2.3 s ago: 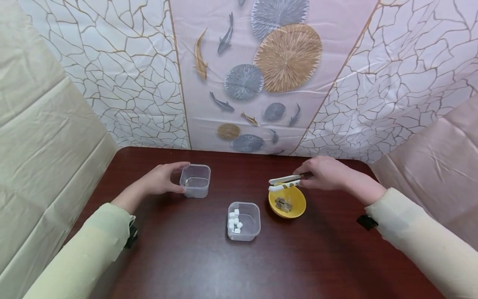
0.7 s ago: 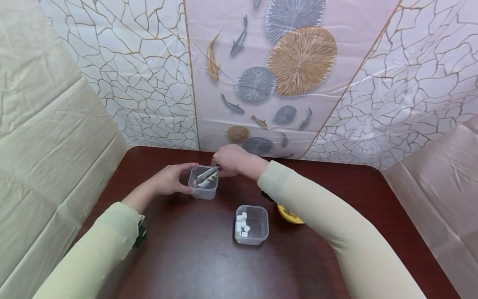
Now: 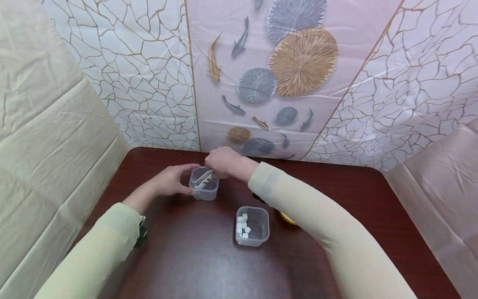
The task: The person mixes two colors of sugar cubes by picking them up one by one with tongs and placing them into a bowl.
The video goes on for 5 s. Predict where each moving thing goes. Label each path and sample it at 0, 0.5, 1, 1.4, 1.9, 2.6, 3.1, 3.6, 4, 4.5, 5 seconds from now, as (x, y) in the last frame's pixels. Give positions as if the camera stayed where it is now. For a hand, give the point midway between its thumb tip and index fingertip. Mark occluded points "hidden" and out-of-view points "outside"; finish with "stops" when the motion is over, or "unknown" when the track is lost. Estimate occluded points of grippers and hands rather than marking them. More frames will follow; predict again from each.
white-tipped tongs: (205, 178) (207, 176) (221, 168) (234, 169) (261, 172) (299, 184) (310, 192) (311, 194) (296, 183) (253, 170) (223, 168)
brown sugar cube: hidden hidden (205, 177) (215, 176) (239, 179) (275, 190) (289, 199) (291, 204) (291, 204) (291, 204) hidden
right hand: (220, 174) (222, 172) (235, 167) (248, 167) (274, 171) (311, 184) (323, 194) (323, 195) (307, 183) (265, 168) (238, 166)

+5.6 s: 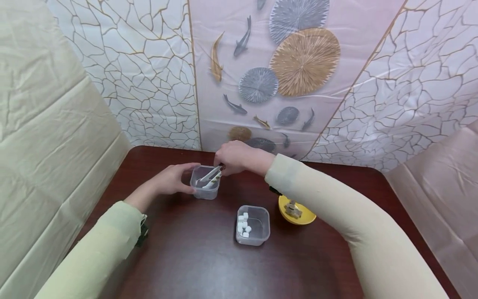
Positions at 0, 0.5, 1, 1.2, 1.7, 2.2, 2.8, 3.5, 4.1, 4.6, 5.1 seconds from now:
white-tipped tongs: (211, 176) (210, 179) (209, 175) (209, 173) (210, 175) (206, 175) (208, 176) (210, 173) (221, 169) (248, 166) (283, 170)
brown sugar cube: hidden hidden hidden hidden hidden hidden hidden (202, 180) (205, 177) (227, 174) (259, 177)
right hand: (230, 171) (225, 175) (225, 169) (226, 168) (226, 168) (222, 170) (224, 171) (229, 168) (237, 166) (262, 164) (296, 170)

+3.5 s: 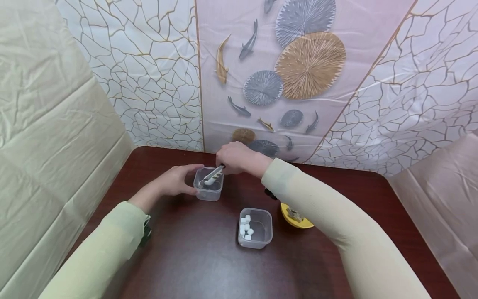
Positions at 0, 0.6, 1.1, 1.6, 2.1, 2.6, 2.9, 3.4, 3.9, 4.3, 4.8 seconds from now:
white-tipped tongs: (214, 174) (224, 170) (252, 169) (287, 173) (309, 186) (315, 196) (317, 199) (300, 183) (262, 170) (232, 168) (219, 173)
brown sugar cube: (205, 182) (208, 178) (231, 176) (263, 179) (286, 191) (295, 202) (295, 207) (295, 207) hidden hidden hidden
right hand: (232, 169) (240, 168) (266, 166) (300, 173) (321, 186) (328, 197) (330, 200) (312, 184) (273, 168) (245, 166) (233, 171)

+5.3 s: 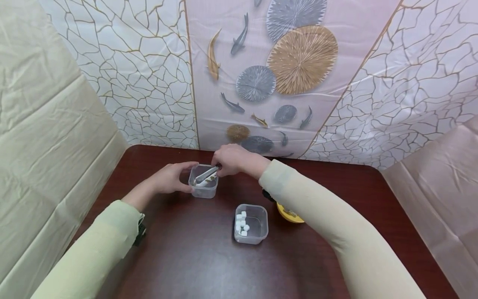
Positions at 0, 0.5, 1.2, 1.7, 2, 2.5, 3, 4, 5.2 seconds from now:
white-tipped tongs: (207, 175) (204, 176) (205, 175) (207, 175) (207, 175) (205, 176) (208, 171) (242, 170) (312, 191)
brown sugar cube: hidden hidden hidden hidden hidden (196, 183) (197, 179) (223, 177) (291, 201)
right hand: (224, 172) (221, 174) (221, 173) (221, 172) (222, 170) (220, 172) (223, 169) (256, 168) (324, 193)

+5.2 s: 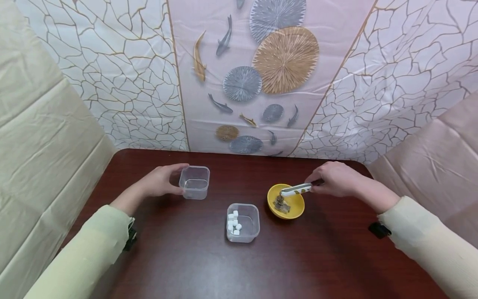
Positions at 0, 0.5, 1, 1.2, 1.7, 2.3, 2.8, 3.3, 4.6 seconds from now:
white-tipped tongs: (300, 188) (301, 189) (271, 174) (252, 170) (214, 167) (197, 175) (194, 177) (199, 173) (271, 173)
brown sugar cube: hidden hidden hidden hidden hidden hidden (184, 185) (186, 181) (250, 181)
right hand: (312, 189) (314, 189) (282, 174) (263, 169) (227, 165) (213, 172) (211, 174) (214, 171) (282, 173)

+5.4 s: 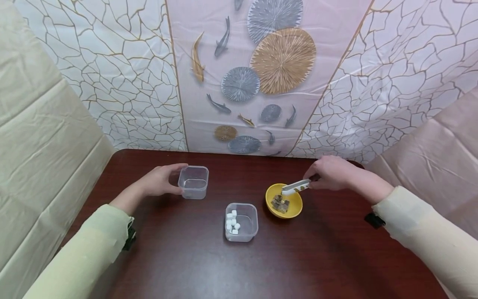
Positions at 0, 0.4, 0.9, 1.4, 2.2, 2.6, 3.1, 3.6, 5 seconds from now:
white-tipped tongs: (298, 186) (300, 188) (277, 177) (237, 168) (203, 172) (198, 177) (193, 177) (196, 176) (211, 166)
right hand: (311, 184) (312, 186) (289, 177) (249, 166) (219, 167) (214, 172) (209, 173) (213, 171) (225, 164)

